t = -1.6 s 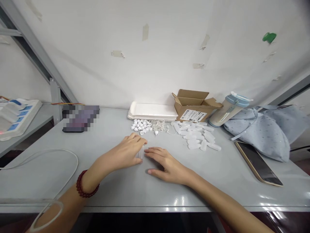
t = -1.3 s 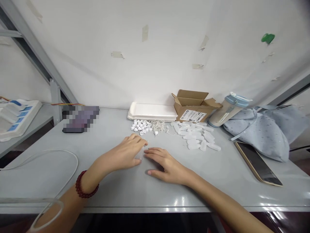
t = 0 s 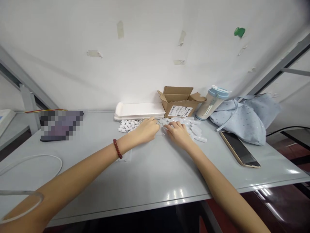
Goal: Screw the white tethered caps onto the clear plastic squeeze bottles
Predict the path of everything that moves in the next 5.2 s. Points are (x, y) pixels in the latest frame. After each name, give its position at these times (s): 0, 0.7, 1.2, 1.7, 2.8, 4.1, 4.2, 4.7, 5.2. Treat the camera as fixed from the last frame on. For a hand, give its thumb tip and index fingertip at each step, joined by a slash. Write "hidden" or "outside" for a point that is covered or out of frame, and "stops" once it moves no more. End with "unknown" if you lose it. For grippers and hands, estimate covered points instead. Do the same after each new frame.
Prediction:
clear plastic squeeze bottle: (165, 129) (157, 131) (149, 143) (150, 144) (149, 146) (149, 146) (148, 147) (142, 150) (136, 153)
white tethered cap: hidden (139, 132) (146, 136) (149, 140) (146, 144) hidden hidden hidden hidden
left hand: (153, 129)/(156, 133) (138, 134)/(138, 135) (146, 142)/(147, 143) (146, 146)/(149, 146) (143, 144)/(147, 149) (146, 151)/(152, 144) (147, 154)/(151, 144) (141, 153)/(144, 148) (137, 157)/(139, 150)
right hand: (168, 131)/(165, 127) (158, 134)/(156, 130) (144, 151)/(148, 150) (144, 151)/(146, 150) (145, 149)/(147, 148) (145, 146)/(152, 151) (145, 146)/(153, 151) (145, 146)/(144, 149) (142, 154)/(138, 149)

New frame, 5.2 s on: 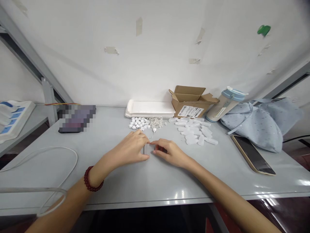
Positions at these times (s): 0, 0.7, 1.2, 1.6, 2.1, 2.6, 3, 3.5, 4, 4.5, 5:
clear plastic squeeze bottle: hidden hidden hidden hidden hidden hidden hidden hidden hidden (171, 122) (169, 128)
white tethered cap: hidden hidden hidden hidden hidden hidden hidden hidden (154, 120) (149, 129) (151, 131)
left hand: (148, 154)/(150, 147) (144, 155)/(150, 147) (143, 155)/(150, 147) (141, 154)/(149, 149) (150, 155)/(153, 144) (153, 131)/(153, 133) (147, 121)/(148, 118) (157, 122)/(157, 126) (154, 120)/(156, 124) (145, 129)/(147, 133) (147, 133)/(150, 137)
right hand: (154, 151)/(149, 146) (154, 154)/(149, 151) (154, 155)/(150, 151) (154, 154)/(150, 152) (157, 149)/(154, 149) (183, 130)/(178, 128) (180, 128)/(176, 123) (179, 126)/(171, 120) (180, 128)/(171, 121) (177, 129)/(169, 125) (172, 131)/(169, 125)

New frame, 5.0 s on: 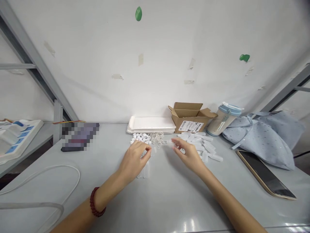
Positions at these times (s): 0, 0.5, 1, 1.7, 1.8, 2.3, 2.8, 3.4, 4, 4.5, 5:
clear plastic squeeze bottle: (170, 145) (162, 158) (163, 157) (163, 161) (163, 161) (161, 160) (163, 161) (161, 161) (153, 169) stops
white tethered cap: (152, 149) (154, 152) (155, 153) (158, 158) (158, 158) (159, 156) (161, 152) hidden hidden hidden hidden
left hand: (148, 150)/(151, 155) (151, 152)/(153, 157) (152, 153)/(154, 158) (158, 159)/(160, 160) (159, 159)/(160, 160) (160, 154)/(159, 162) (163, 165)/(165, 152) (159, 166)/(164, 154) (152, 175)/(157, 166) (150, 175)/(156, 167) (149, 179)/(155, 168)
right hand: (174, 147)/(170, 141) (164, 161)/(160, 152) (164, 160)/(161, 151) (163, 165)/(159, 156) (163, 165)/(159, 156) (162, 164)/(158, 157) (164, 157)/(158, 153) (162, 160)/(159, 154) (158, 169)/(155, 165) (159, 173)/(153, 159) (158, 174)/(154, 160)

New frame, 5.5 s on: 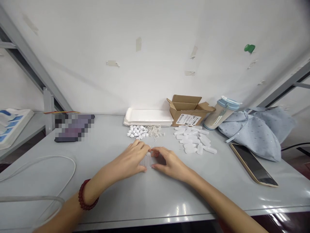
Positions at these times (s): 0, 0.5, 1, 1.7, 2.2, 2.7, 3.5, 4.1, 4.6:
clear plastic squeeze bottle: hidden hidden (181, 137) (180, 134) (164, 141) (163, 141) (159, 148) stops
white tethered cap: hidden hidden hidden (162, 125) (149, 139) (151, 143) (154, 145) (157, 143) (159, 142)
left hand: (146, 169)/(150, 156) (154, 158)/(151, 152) (161, 134)/(162, 134) (163, 125)/(164, 127) (147, 141)/(150, 143) (149, 145)/(152, 146) (154, 149)/(157, 148) (155, 153)/(162, 145) (156, 153)/(163, 146)
right hand: (153, 166)/(150, 151) (162, 153)/(158, 143) (181, 138)/(179, 136) (179, 136)/(174, 131) (168, 143)/(166, 139) (167, 144)/(167, 140) (161, 154)/(159, 149) (162, 151)/(159, 143) (162, 148)/(159, 143)

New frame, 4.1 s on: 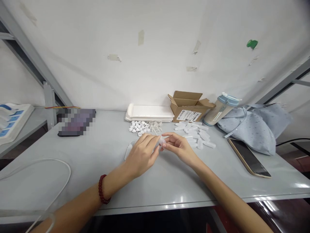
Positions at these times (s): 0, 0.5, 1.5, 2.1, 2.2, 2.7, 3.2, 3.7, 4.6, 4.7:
clear plastic squeeze bottle: (162, 141) (163, 142) (157, 150) stops
white tethered cap: (159, 137) (161, 137) hidden hidden hidden hidden hidden hidden (154, 141) (154, 141)
left hand: (157, 146)/(164, 139) (158, 147)/(165, 140) (155, 154)/(162, 145) (155, 158)/(159, 151) (155, 158)/(159, 151) (154, 160)/(156, 148) (154, 158)/(155, 149) (153, 158)/(157, 149) (137, 162)/(141, 135) (134, 163)/(135, 136)
right hand: (164, 144)/(161, 137) (164, 142)/(161, 137) (160, 146)/(158, 145) (160, 150)/(157, 148) (160, 150)/(157, 148) (158, 165)/(155, 148) (157, 161)/(155, 148) (157, 161)/(155, 147) (156, 162)/(155, 144) (154, 163)/(155, 142)

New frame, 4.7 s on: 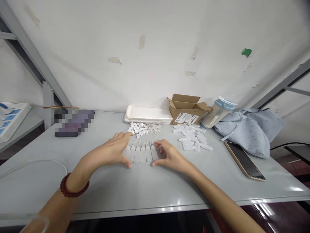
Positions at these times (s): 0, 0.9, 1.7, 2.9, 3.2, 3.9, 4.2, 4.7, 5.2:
white tethered cap: hidden hidden hidden hidden hidden (151, 126) (146, 118) (152, 117) (151, 124)
left hand: (132, 165)/(134, 138) (138, 161)/(128, 146) (137, 160)/(128, 146) (145, 131)/(143, 136) (154, 129)/(157, 130) (152, 126)/(153, 127) (146, 120)/(146, 121) (150, 117)/(151, 121) (151, 123)/(152, 126)
right hand: (152, 165)/(153, 143) (142, 164)/(148, 141) (142, 164)/(147, 139) (180, 134)/(175, 132) (187, 137)/(179, 134) (186, 141)/(179, 138) (185, 141)/(179, 137) (185, 140)/(178, 139) (174, 136)/(170, 132)

